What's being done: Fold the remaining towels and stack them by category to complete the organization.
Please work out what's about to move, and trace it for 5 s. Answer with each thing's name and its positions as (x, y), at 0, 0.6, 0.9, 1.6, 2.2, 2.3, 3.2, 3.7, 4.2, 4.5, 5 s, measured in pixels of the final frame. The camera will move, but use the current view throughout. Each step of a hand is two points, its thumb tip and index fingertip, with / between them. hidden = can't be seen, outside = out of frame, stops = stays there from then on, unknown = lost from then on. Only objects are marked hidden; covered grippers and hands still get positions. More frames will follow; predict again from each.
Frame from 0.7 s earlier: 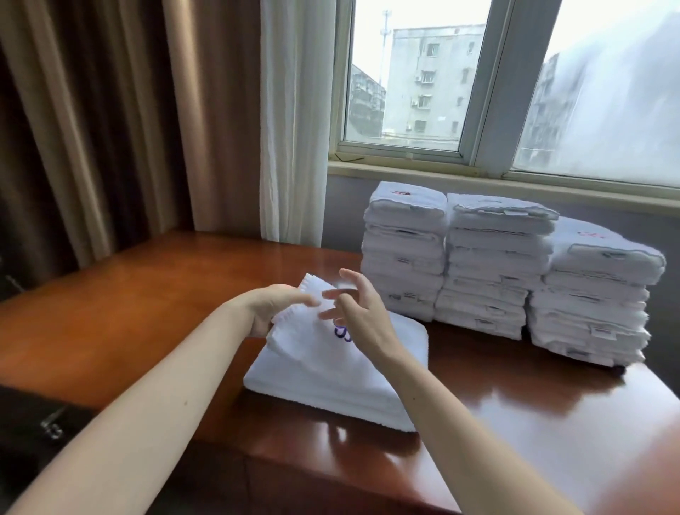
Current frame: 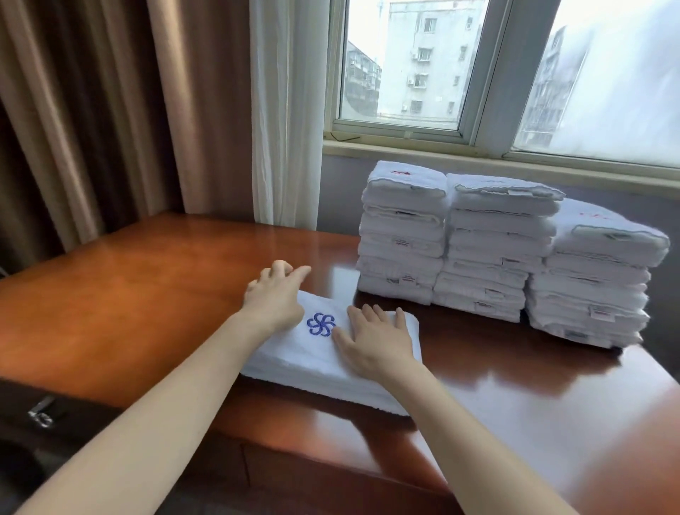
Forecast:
white towel with blue flower emblem: (329, 345) (337, 349) (338, 346) (348, 351) (413, 376) (425, 380) (468, 394) (473, 398) (485, 410) (512, 388) (523, 372)
left hand: (293, 299)/(308, 262) (321, 309)/(328, 297) (319, 311)/(320, 297) (324, 321)/(313, 309) (388, 348)/(368, 330) (406, 360)/(387, 333) (412, 404)/(417, 353) (419, 414)/(432, 352) (419, 418)/(448, 352) (440, 393)/(469, 328) (471, 376)/(489, 330)
right hand: (337, 324)/(350, 308) (347, 334)/(354, 309) (346, 337)/(352, 309) (390, 361)/(380, 344) (461, 373)/(447, 374) (465, 376)/(462, 381) (529, 409)/(524, 373) (532, 438)/(513, 372) (557, 478)/(535, 376) (583, 453)/(566, 356) (588, 416)/(556, 343)

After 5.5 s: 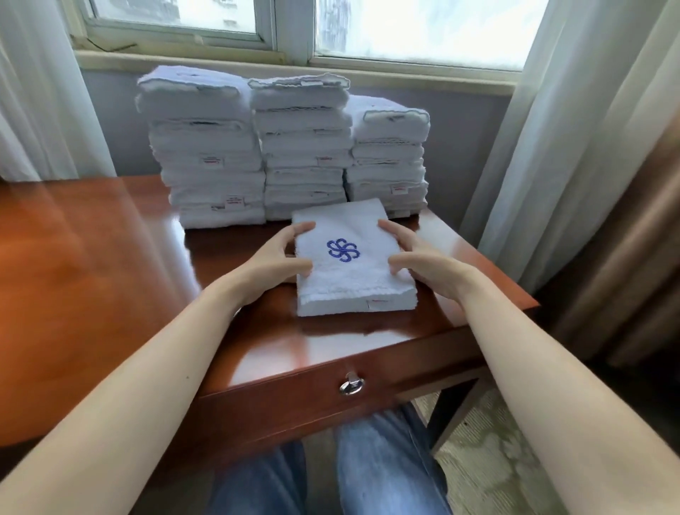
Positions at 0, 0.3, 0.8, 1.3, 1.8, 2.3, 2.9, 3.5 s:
white towel with blue flower emblem: (348, 256) (348, 256) (349, 254) (434, 169) (464, 51) (402, 34) (379, 88) (381, 78)
left hand: (306, 272)/(318, 228) (305, 271)/(317, 225) (306, 275)/(317, 227) (385, 203)/(379, 144) (424, 70)/(406, 33) (367, 42)/(366, 28) (351, 104)/(350, 85) (350, 84)/(339, 73)
right hand: (392, 274)/(374, 227) (389, 279)/(373, 228) (393, 276)/(373, 225) (487, 197)/(447, 146) (513, 83)/(475, 42) (438, 45)/(416, 34) (413, 99)/(396, 89) (394, 79)/(390, 70)

